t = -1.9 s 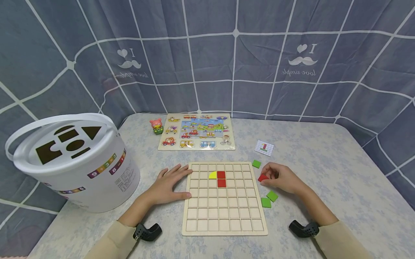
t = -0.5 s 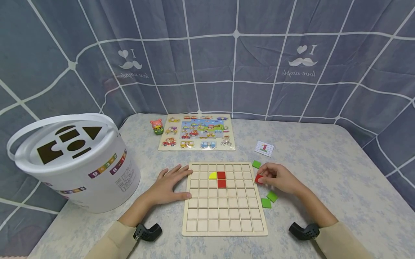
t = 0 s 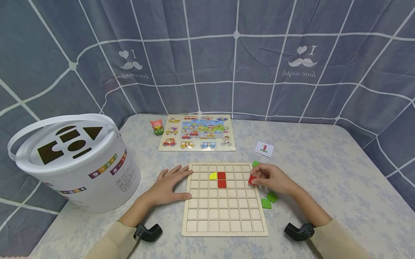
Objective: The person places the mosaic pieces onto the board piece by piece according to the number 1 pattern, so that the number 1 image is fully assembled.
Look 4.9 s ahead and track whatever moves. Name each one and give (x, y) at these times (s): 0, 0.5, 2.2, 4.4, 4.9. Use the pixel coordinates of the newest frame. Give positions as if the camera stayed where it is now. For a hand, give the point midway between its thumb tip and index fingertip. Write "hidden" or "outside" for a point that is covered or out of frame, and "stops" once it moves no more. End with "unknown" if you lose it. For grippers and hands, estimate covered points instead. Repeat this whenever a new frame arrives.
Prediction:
red square mosaic tile: (252, 181) (244, 182) (224, 191) stops
right hand: (249, 180) (242, 181) (219, 191) (219, 192) (224, 190)

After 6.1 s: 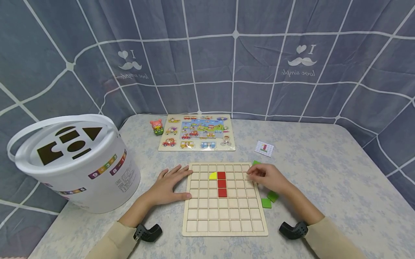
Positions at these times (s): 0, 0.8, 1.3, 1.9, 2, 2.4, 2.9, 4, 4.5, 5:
green square mosaic tile: (257, 163) (256, 163) (256, 163) (256, 163) (256, 164) (257, 164) (256, 164) (249, 169) (243, 174) (237, 178)
right hand: (246, 176) (252, 167) (254, 164) (255, 164) (255, 165) (255, 164) (255, 165) (247, 168) (241, 173) (234, 178)

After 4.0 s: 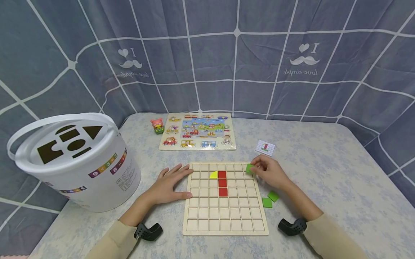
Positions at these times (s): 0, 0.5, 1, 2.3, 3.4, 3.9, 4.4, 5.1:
green square mosaic tile: (250, 169) (244, 174) (237, 177) (222, 188) (213, 201) stops
right hand: (248, 168) (242, 172) (235, 177) (219, 188) (209, 201) stops

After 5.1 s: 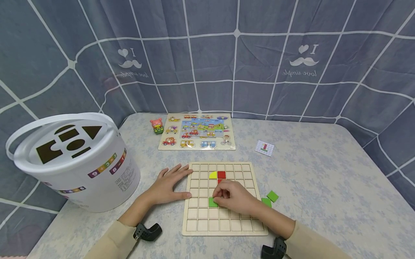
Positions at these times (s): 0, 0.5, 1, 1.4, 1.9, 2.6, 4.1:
right hand: (211, 201) (217, 199) (229, 194) (241, 189) (253, 184) (262, 182) (270, 194)

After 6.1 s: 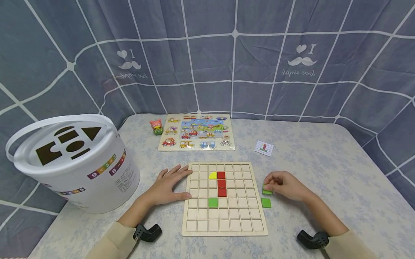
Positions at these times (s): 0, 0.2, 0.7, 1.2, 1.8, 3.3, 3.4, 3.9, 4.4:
green square mosaic tile: (267, 191) (265, 192) (258, 194) (250, 195) (243, 197) (222, 200) stops
right hand: (263, 188) (260, 188) (253, 190) (244, 192) (236, 195) (216, 200) (216, 201) (218, 203) (219, 205)

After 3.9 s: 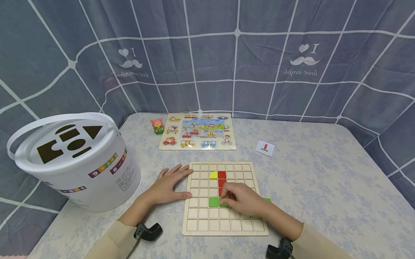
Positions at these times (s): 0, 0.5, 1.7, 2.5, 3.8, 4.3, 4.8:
right hand: (219, 203) (220, 205) (222, 203) (233, 198) (253, 193) (257, 192) (263, 199)

